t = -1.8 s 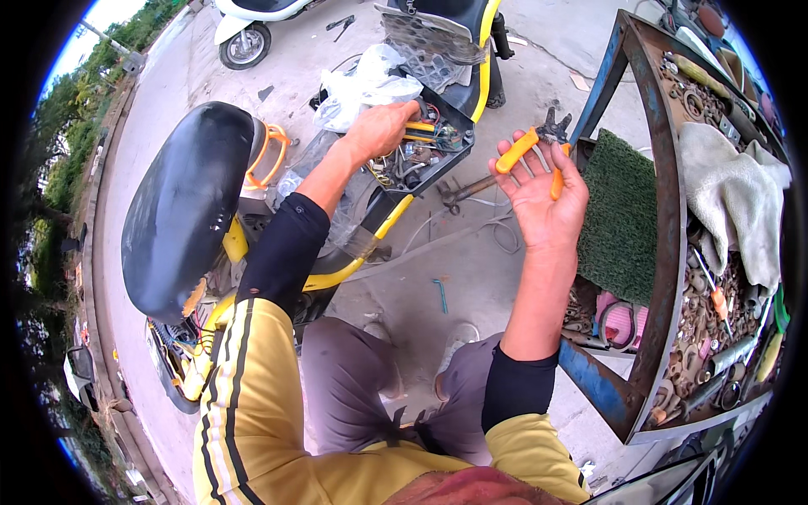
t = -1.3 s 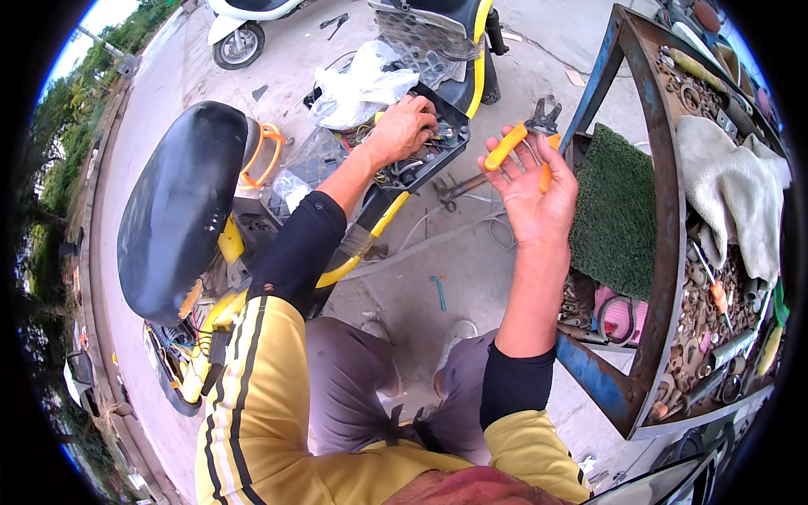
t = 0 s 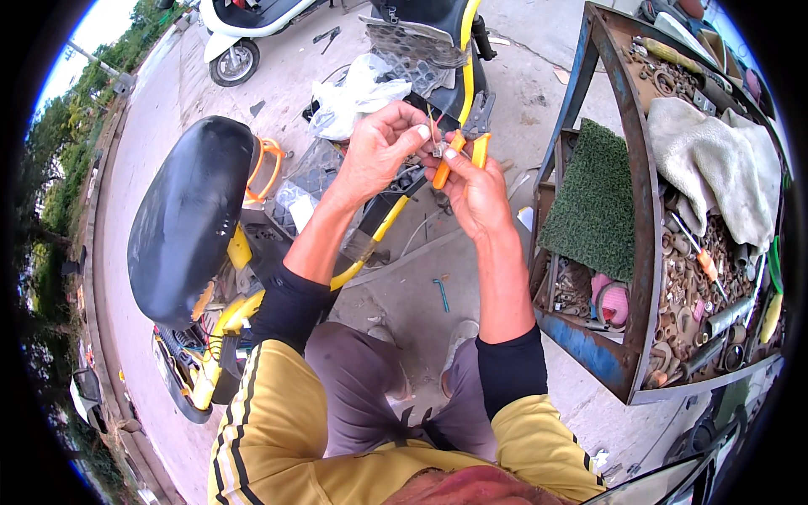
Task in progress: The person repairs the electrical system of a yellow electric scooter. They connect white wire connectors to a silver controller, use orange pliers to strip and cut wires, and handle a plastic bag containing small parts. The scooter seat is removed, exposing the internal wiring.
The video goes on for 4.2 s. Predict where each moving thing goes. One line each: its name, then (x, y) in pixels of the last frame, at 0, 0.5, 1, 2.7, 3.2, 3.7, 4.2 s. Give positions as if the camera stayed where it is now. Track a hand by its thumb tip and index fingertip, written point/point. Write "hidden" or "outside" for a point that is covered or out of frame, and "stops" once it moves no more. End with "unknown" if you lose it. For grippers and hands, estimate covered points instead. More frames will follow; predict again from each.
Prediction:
orange-handled wire stripper pliers: (470, 139) (474, 145) (499, 142) (521, 140) stops
yellow utility knife: hidden hidden (418, 138) (371, 170) stops
small connector with short wires: (438, 144) (443, 148) (456, 142) hidden hidden hidden hidden
left hand: (424, 128)/(427, 126) (421, 136)/(423, 131) (390, 146)/(393, 130) (373, 151)/(385, 141) (379, 119)/(381, 111) (391, 116)/(382, 117) (367, 105)/(373, 102)
right hand: (449, 148)/(445, 134) (458, 151)/(451, 135) (477, 144)/(477, 135) (504, 141)/(500, 133) (509, 142)/(503, 134) stops

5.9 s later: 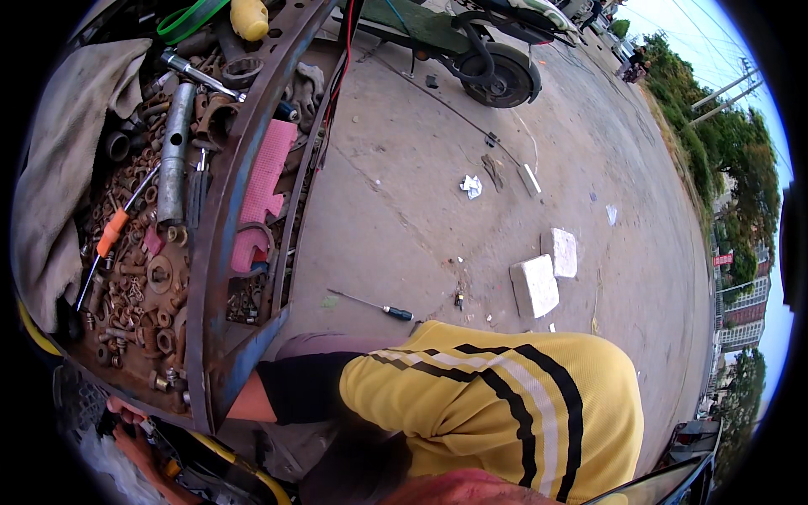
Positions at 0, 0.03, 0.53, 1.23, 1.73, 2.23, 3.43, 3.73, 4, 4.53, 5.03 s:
orange-handled wire stripper pliers: hidden hidden hidden hidden hidden (107, 370) (106, 358) stops
white plastic bag: (111, 465) (111, 465) (111, 465) (111, 465) (111, 465) (111, 465) (136, 502) outside hidden hidden hidden
left hand: (132, 425)/(117, 418) (132, 425)/(118, 419) (127, 432)/(121, 430) (129, 432)/(122, 430) (136, 439)/(130, 438) (143, 450)/(146, 450) (105, 445)/(99, 454) (109, 450)/(99, 456) (116, 454)/(97, 442) (143, 467)/(130, 447) (140, 451)/(134, 444)
right hand: (103, 362)/(102, 357) (104, 362)/(103, 357) (105, 353)/(105, 347) (104, 345)/(103, 340) (107, 374)/(105, 369) (110, 387)/(107, 381) (110, 377)/(108, 373) unknown

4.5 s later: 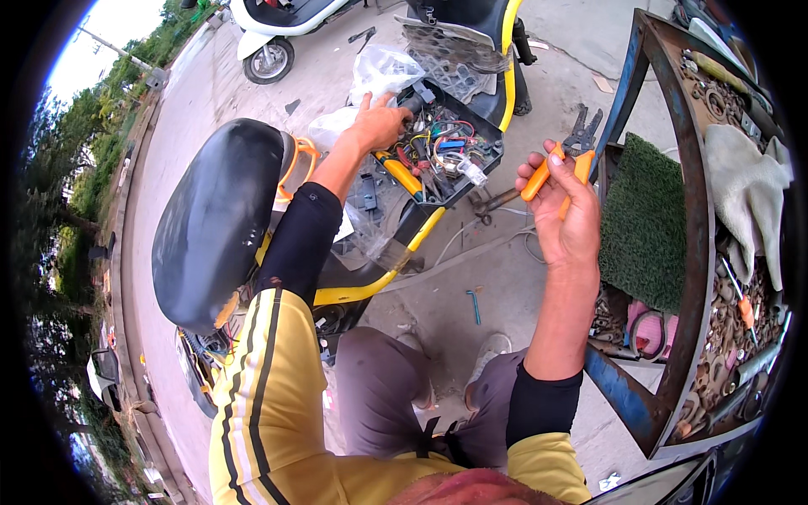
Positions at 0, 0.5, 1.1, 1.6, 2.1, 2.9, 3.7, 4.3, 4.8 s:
orange-handled wire stripper pliers: (571, 153) (568, 152) (565, 150) (563, 150) (553, 149) (551, 159) (563, 152) (573, 155) (573, 154)
wire bundle with white connector: (454, 153) (454, 153) (454, 153) (454, 153) (454, 153) (454, 153) (454, 153) (446, 144) (447, 134)
left hand: (389, 128)/(409, 117) (407, 129)/(411, 122) (409, 125)/(410, 118) (417, 121)/(411, 123) (417, 119)/(415, 115) unknown

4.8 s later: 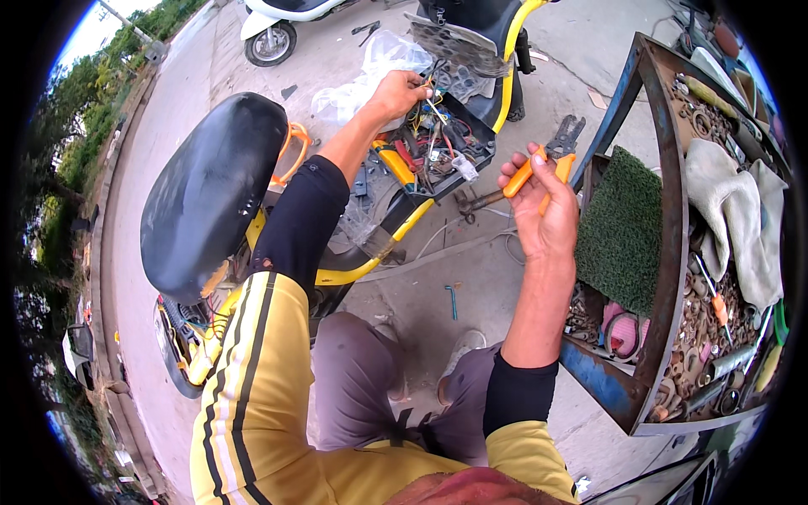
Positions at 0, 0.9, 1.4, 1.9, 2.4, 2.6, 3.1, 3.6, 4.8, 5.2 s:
white plastic bag: (371, 73) (371, 73) (371, 73) (371, 73) (371, 73) (371, 73) (371, 73) (380, 76) (433, 77) (439, 114)
wire bundle with white connector: (444, 130) (447, 139) (447, 139) (447, 139) (447, 139) (447, 139) (450, 138) (447, 147) stops
left hand: (430, 97)/(425, 85) (416, 125)/(419, 108) (414, 127)/(425, 117) (417, 130)/(423, 127) (395, 140)/(418, 129) (401, 137)/(413, 124) (417, 112)/(422, 100) (379, 95)/(363, 63) (420, 71)/(426, 39) (456, 167)/(466, 122)

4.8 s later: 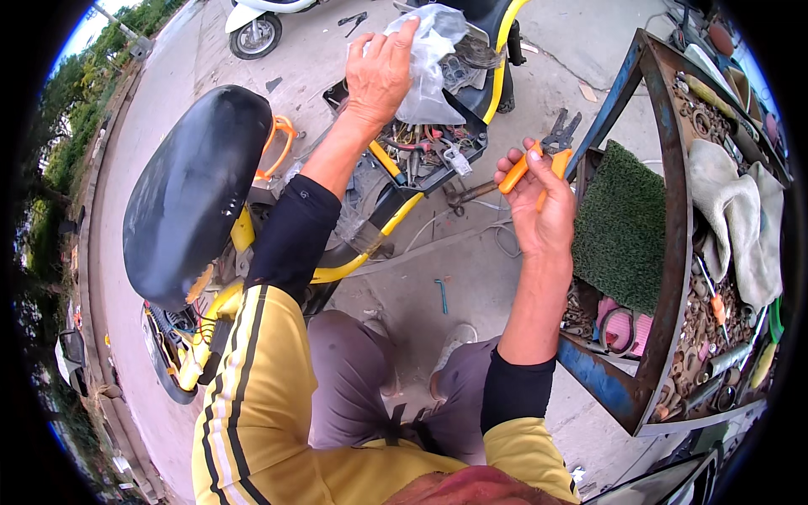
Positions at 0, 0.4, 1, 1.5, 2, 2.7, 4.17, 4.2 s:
orange-handled wire stripper pliers: (550, 150) (539, 148) (537, 148) (536, 147) (530, 148) (505, 153) (518, 156) (515, 155)
white plastic bag: (424, 66) (429, 105) (400, 78) (356, 41) (398, 67) (440, 117) (426, 133) (426, 133)
left hand: (407, 61)/(415, 28) (444, 159)/(454, 113) (410, 83)/(394, 64) (349, 30)/(339, 20) (393, 53)/(383, 48) (411, 163)/(446, 120) (437, 132)/(428, 106) (439, 130)/(426, 102)
right hand: (534, 151)/(527, 142) (522, 152)/(519, 145) (519, 150)/(516, 143) (518, 151)/(515, 143) (510, 152)/(511, 147) (479, 159)/(489, 155) (492, 155)/(501, 153) (488, 156)/(498, 155)

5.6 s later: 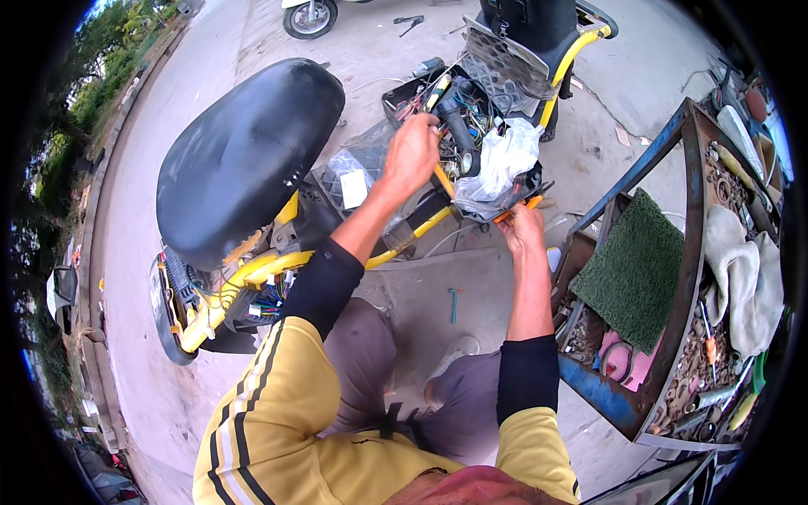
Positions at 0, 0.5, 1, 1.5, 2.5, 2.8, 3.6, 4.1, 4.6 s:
connector with long white wire: hidden hidden hidden hidden (421, 127) (423, 119) (420, 93) (417, 96) (431, 93)
left hand: (433, 130)/(432, 123) (412, 133)/(419, 124) (413, 139)/(421, 125) (409, 133)/(422, 130) (415, 136)/(425, 123) (420, 128)/(425, 113) (423, 94)/(419, 88) (418, 92)/(418, 95) (441, 97)/(426, 104)

